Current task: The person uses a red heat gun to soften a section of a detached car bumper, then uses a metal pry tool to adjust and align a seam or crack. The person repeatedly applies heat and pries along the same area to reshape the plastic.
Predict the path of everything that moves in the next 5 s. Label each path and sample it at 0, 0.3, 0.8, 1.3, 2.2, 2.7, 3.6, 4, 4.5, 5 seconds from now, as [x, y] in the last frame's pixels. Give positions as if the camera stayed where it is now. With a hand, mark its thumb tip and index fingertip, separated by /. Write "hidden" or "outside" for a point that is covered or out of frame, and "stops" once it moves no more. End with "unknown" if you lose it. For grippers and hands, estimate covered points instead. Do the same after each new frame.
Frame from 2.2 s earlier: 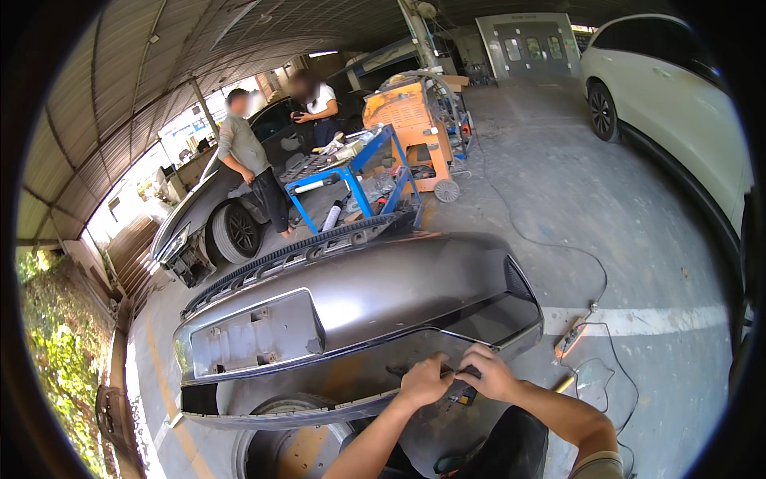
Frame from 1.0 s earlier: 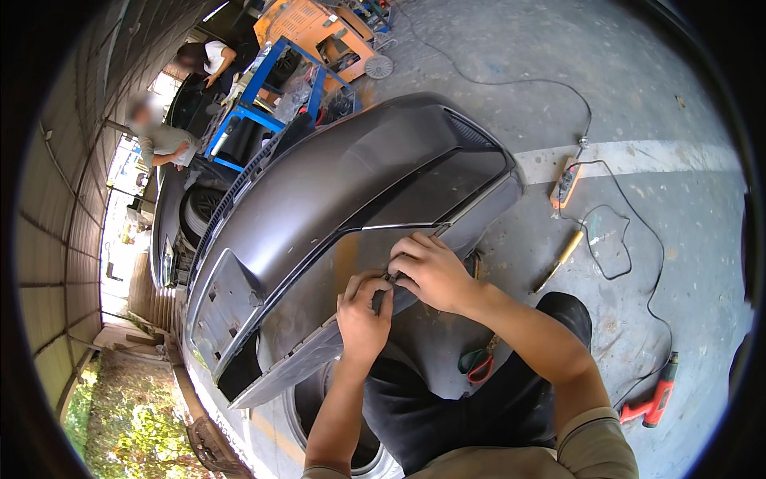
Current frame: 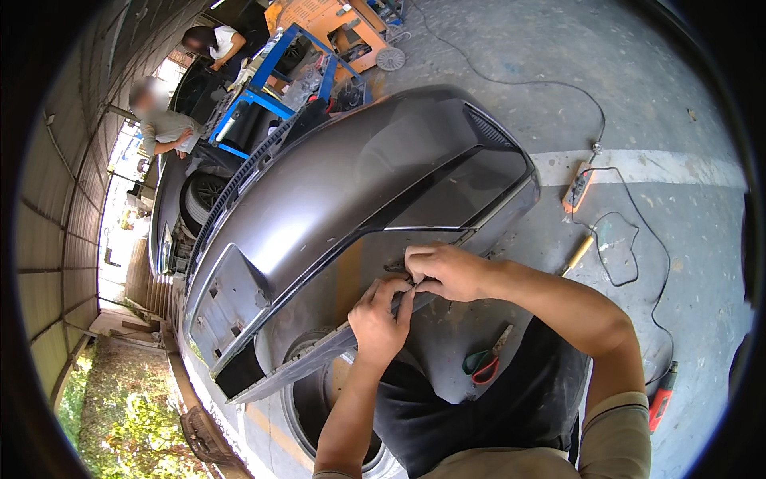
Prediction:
left hand: [410, 292]/[402, 287] [409, 293]/[401, 276] [400, 274]/[404, 259] [414, 279]/[409, 259] [408, 287]/[402, 280] [408, 286]/[401, 282] [405, 288]/[406, 281] [403, 290]/[403, 289] [413, 281]/[404, 266] [381, 272]/[379, 270]
right hand: [419, 292]/[424, 276] [420, 289]/[422, 271] [419, 278]/[426, 262] [427, 275]/[432, 262] [418, 277]/[418, 271] [415, 288]/[417, 279] [420, 276]/[417, 270] [418, 282]/[418, 272] [422, 275]/[424, 263] [629, 400]/[632, 416]

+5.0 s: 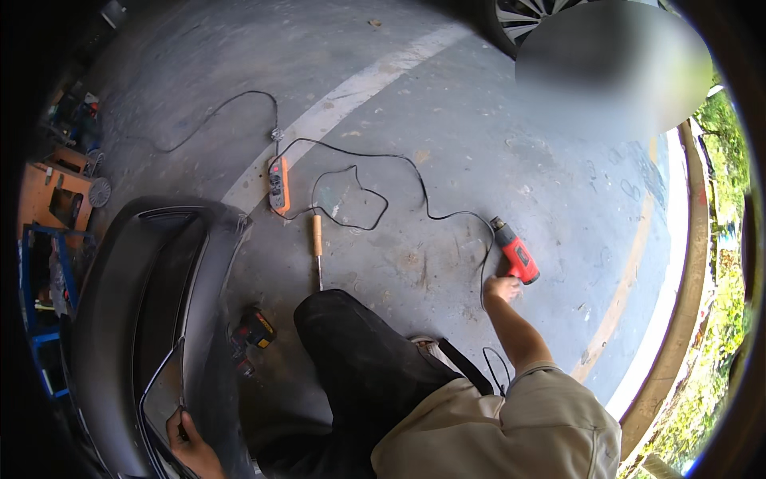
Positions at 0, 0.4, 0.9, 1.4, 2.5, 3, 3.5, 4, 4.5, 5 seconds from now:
red heat gun: [516, 256] [521, 240] [418, 173] [330, 269] [285, 346] [297, 341] [334, 363] [328, 336] [323, 355] [319, 336]
scissors with red and green handles: [329, 382] [329, 382] [329, 382] [327, 383] [325, 360] stops
left hand: [180, 412]/[180, 409] [170, 414]/[175, 407] [187, 439]/[182, 439] [315, 408]/[307, 403] [335, 388]/[331, 386] [332, 387]/[328, 382] [327, 389]/[322, 384] stops
right hand: [491, 276]/[510, 281] [503, 256]/[505, 260] [409, 214]/[413, 221] [333, 326]/[329, 306] [314, 399]/[295, 368] [323, 373]/[327, 367] [345, 403]/[365, 401] [348, 380]/[372, 387] [348, 393]/[352, 390] [349, 375]/[340, 365]

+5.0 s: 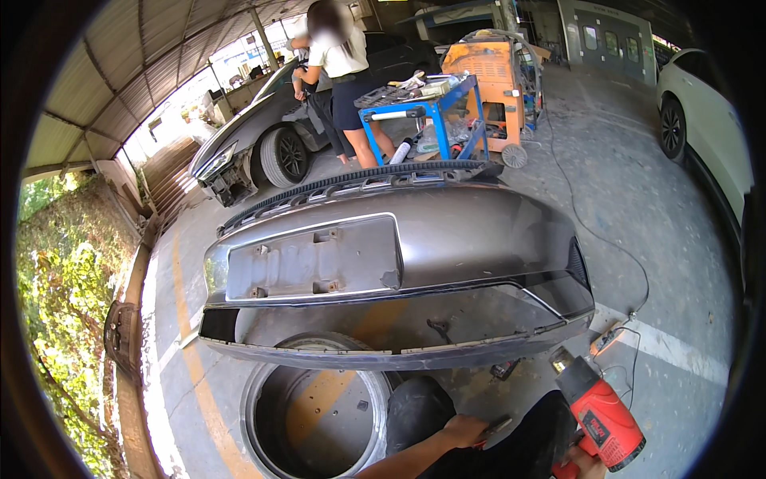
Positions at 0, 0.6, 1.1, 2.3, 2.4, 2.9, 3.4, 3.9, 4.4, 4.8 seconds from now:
red heat gun: [601, 419] [583, 433] [564, 425] [581, 404] [585, 402] [577, 406] [577, 414] [525, 427] [536, 420] [544, 421]
scissors with red and green handles: [493, 430] [490, 432] [486, 437] [487, 435] [486, 436] [486, 435] [486, 435] [468, 440] [469, 438] [479, 436]
right hand: [572, 449]/[578, 440] [557, 460]/[564, 446] [535, 454]/[543, 439] [556, 432]/[561, 425] [556, 432]/[562, 423] [551, 434]/[558, 426] [543, 442]/[548, 434] [497, 456]/[507, 437] [508, 449]/[519, 431] [515, 447]/[523, 434]

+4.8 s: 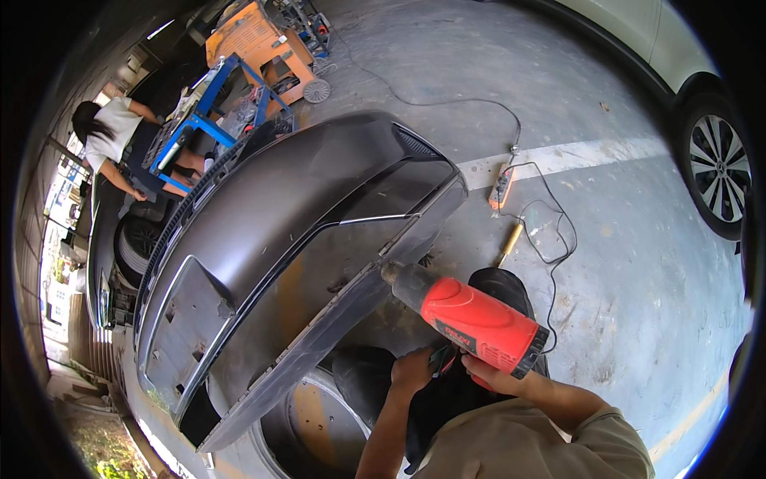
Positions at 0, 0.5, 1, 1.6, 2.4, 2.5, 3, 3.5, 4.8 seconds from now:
red heat gun: [472, 322] [477, 319] [482, 313] [483, 311] [490, 300] [506, 286] [492, 282] [490, 284] [516, 276]
scissors with red and green handles: [443, 358] [449, 353] [451, 352] [449, 350] [443, 339] [447, 340] [448, 337] [449, 338] [439, 359]
left hand: [436, 364]/[432, 353] [441, 363]/[434, 356] [443, 363]/[436, 355] [445, 363]/[437, 354] [447, 359]/[442, 356] [449, 357]/[446, 354] [449, 351]/[449, 343] [449, 351]/[449, 344] [334, 371]/[316, 372]
right hand: [463, 364]/[460, 348] [466, 361]/[465, 353] [469, 357]/[469, 350] [473, 352]/[473, 343] [482, 342]/[479, 332] [492, 332]/[488, 323] [492, 325]/[494, 321] [490, 329]/[494, 324] [504, 324]/[504, 306]

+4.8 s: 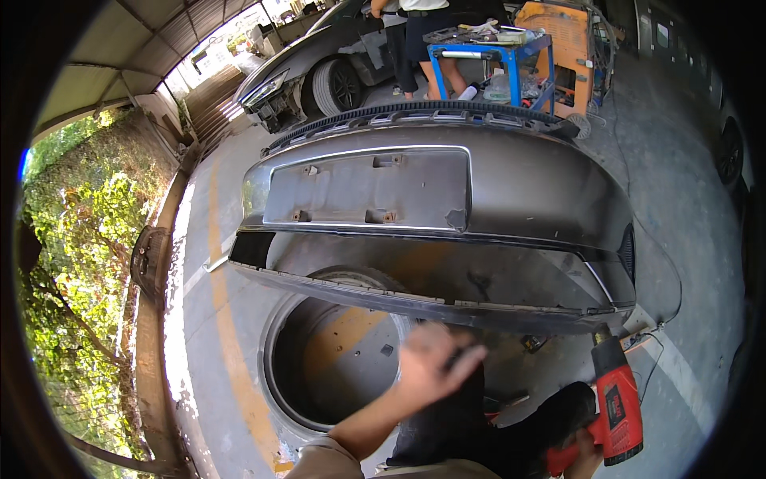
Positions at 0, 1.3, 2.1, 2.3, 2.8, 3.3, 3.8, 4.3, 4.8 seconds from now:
red heat gun: [615, 408] [535, 213] [480, 217] [479, 218] [540, 205] [653, 382] [601, 422] [604, 415] [604, 415]
left hand: [480, 352]/[467, 339] [418, 222]/[382, 222] [421, 226]/[392, 217] [424, 227]/[398, 216] [419, 225]/[387, 219] [418, 226]/[388, 214] [493, 396]/[498, 388] [481, 396]/[483, 388] [482, 397]/[485, 388]
right hand: [577, 431]/[589, 420] [526, 257]/[537, 219] [476, 272]/[476, 231] [478, 269]/[475, 234] [533, 256]/[539, 221] [636, 416]/[642, 404] [577, 446]/[579, 436] [582, 440]/[582, 427] [580, 441]/[581, 428]

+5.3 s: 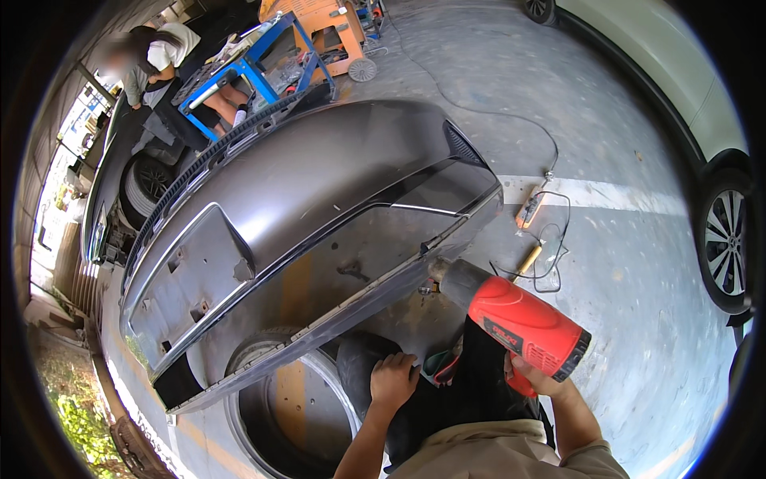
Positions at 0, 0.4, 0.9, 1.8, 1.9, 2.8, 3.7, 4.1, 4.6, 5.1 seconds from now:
red heat gun: [519, 323] [509, 322] [503, 325] [508, 317] [504, 321] [497, 330] [516, 306] [516, 310] [504, 322] [497, 329]
right hand: [511, 361]/[509, 354] [504, 360]/[502, 353] [499, 366]/[498, 358] [506, 357]/[505, 345] [503, 361]/[502, 350] [498, 364]/[498, 357] [515, 346]/[514, 334] [516, 347]/[514, 334] [504, 365]/[505, 351] [503, 362]/[502, 340]

